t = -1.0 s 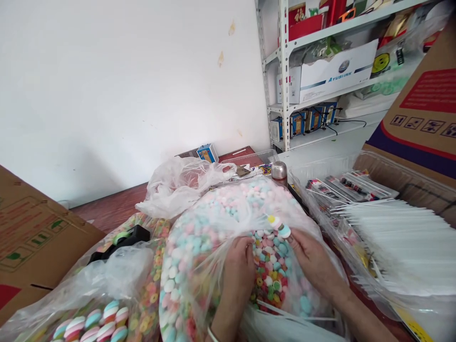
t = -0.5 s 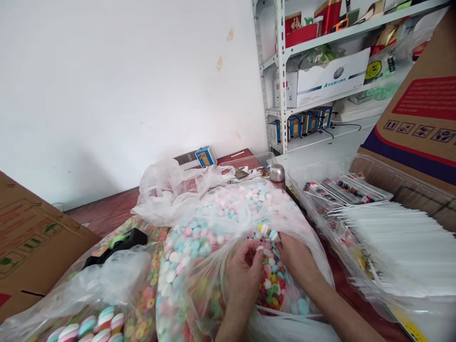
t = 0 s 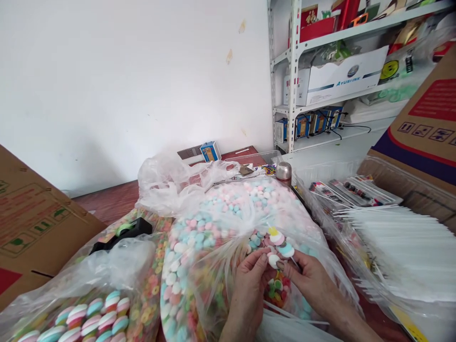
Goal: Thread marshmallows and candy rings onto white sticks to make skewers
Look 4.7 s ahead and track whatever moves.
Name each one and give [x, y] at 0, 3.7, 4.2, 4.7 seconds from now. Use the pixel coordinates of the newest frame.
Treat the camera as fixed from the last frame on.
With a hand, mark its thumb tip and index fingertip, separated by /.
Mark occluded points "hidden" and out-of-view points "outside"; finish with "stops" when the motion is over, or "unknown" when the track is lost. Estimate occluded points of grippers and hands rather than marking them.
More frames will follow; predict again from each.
marshmallow and candy ring skewer: hidden [273, 311] [270, 299] [281, 276]
right hand: [276, 260]/[270, 254] [284, 308]/[283, 323] unknown

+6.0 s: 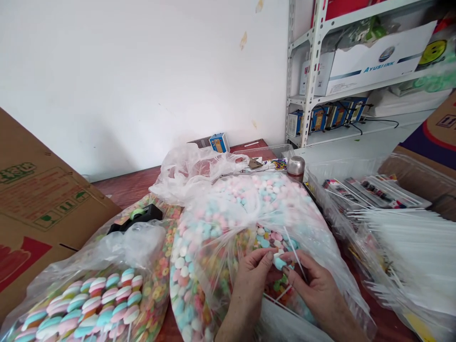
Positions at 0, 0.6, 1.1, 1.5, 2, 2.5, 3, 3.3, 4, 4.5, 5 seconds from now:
marshmallow and candy ring skewer: [294, 252] [283, 273] [287, 281] [286, 284] [294, 272] [281, 256] [282, 261] [280, 269] [278, 274] [290, 237] [277, 247]
blue and white marshmallow: [280, 261] [266, 250] [269, 253] [274, 259] hidden hidden hidden hidden hidden hidden hidden
left hand: [276, 253]/[279, 253] [271, 254]/[266, 246] [274, 258]/[270, 251] [277, 266]/[277, 259] [267, 290]/[270, 268] [253, 261]/[258, 258] [253, 252]/[253, 256] [257, 252]/[257, 258] [270, 259]/[278, 260] [266, 247]/[271, 238] [258, 247]/[260, 239]
right hand: [286, 268]/[280, 263] [301, 299]/[286, 281] [300, 305]/[288, 302] [289, 297]/[288, 318] [316, 288]/[299, 282] [302, 270]/[289, 267] [294, 271]/[287, 271] [295, 277]/[285, 276] [295, 293]/[280, 281] [296, 248]/[296, 254] [282, 255]/[278, 256]

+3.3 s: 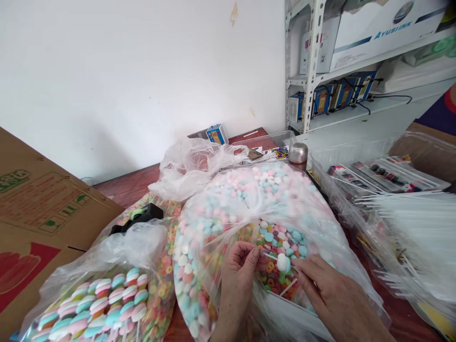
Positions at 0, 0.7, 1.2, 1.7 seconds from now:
marshmallow and candy ring skewer: [284, 263] [282, 269] [294, 228] [281, 240]
left hand: [259, 248]/[259, 254] [273, 255]/[281, 255] [268, 241]/[274, 231] [260, 241]/[262, 233]
right hand: [300, 272]/[289, 269] [300, 286]/[284, 274] [300, 240]/[300, 246] [286, 247]/[282, 248]

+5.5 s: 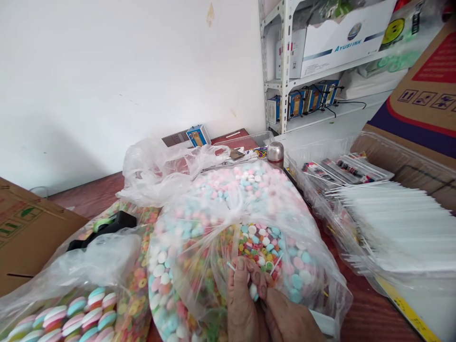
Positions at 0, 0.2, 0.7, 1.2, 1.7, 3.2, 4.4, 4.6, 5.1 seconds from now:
marshmallow and candy ring skewer: [253, 288] [245, 272] [282, 264] [277, 274] [278, 275] [281, 274] [262, 283] [264, 284] [280, 240]
left hand: [244, 258]/[253, 277] [231, 258]/[241, 252] [251, 311]/[259, 308] [246, 263]/[252, 264] [251, 265]/[257, 262] [252, 258]/[257, 258] [244, 257]/[257, 263] [246, 260]/[263, 275] [254, 236]/[265, 227]
right hand: [266, 306]/[253, 306] [259, 279]/[254, 288] [302, 282]/[293, 281] [304, 292]/[289, 283] [304, 294]/[290, 286] [307, 293]/[293, 288] [284, 310]/[267, 296] [279, 309]/[262, 286] [289, 254]/[285, 259]

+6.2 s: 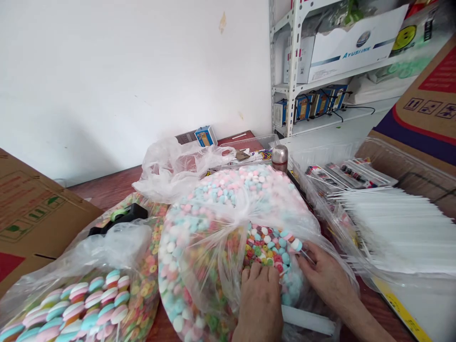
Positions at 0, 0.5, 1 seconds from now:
marshmallow and candy ring skewer: [292, 240] [286, 244] [277, 257]
white marshmallow: hidden [264, 269] [269, 262]
left hand: [272, 285]/[279, 284] [271, 267]/[271, 272] [272, 257]/[276, 250]
right hand: [299, 253]/[295, 244] [287, 263]/[285, 264] [281, 273]/[276, 266]

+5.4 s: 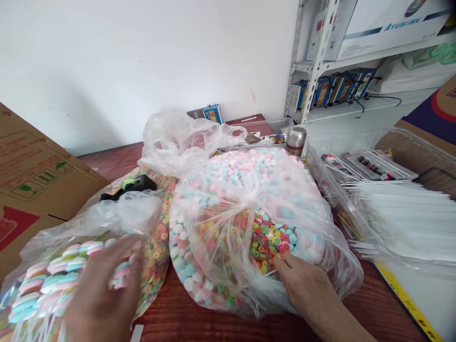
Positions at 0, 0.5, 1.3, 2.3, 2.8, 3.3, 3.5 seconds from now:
white stick: hidden hidden [290, 229] [355, 273] [326, 258] [301, 245] [298, 238]
clear bag of marshmallows and candy rings: [255, 230] [255, 230] [255, 230] [252, 226] [247, 220] [250, 224] [254, 223]
right hand: [291, 271]/[280, 270] [313, 263]/[300, 248] [285, 235]/[274, 225] [344, 272]/[331, 257] [303, 241]/[294, 248] [313, 254]/[297, 242] [306, 247]/[293, 238]

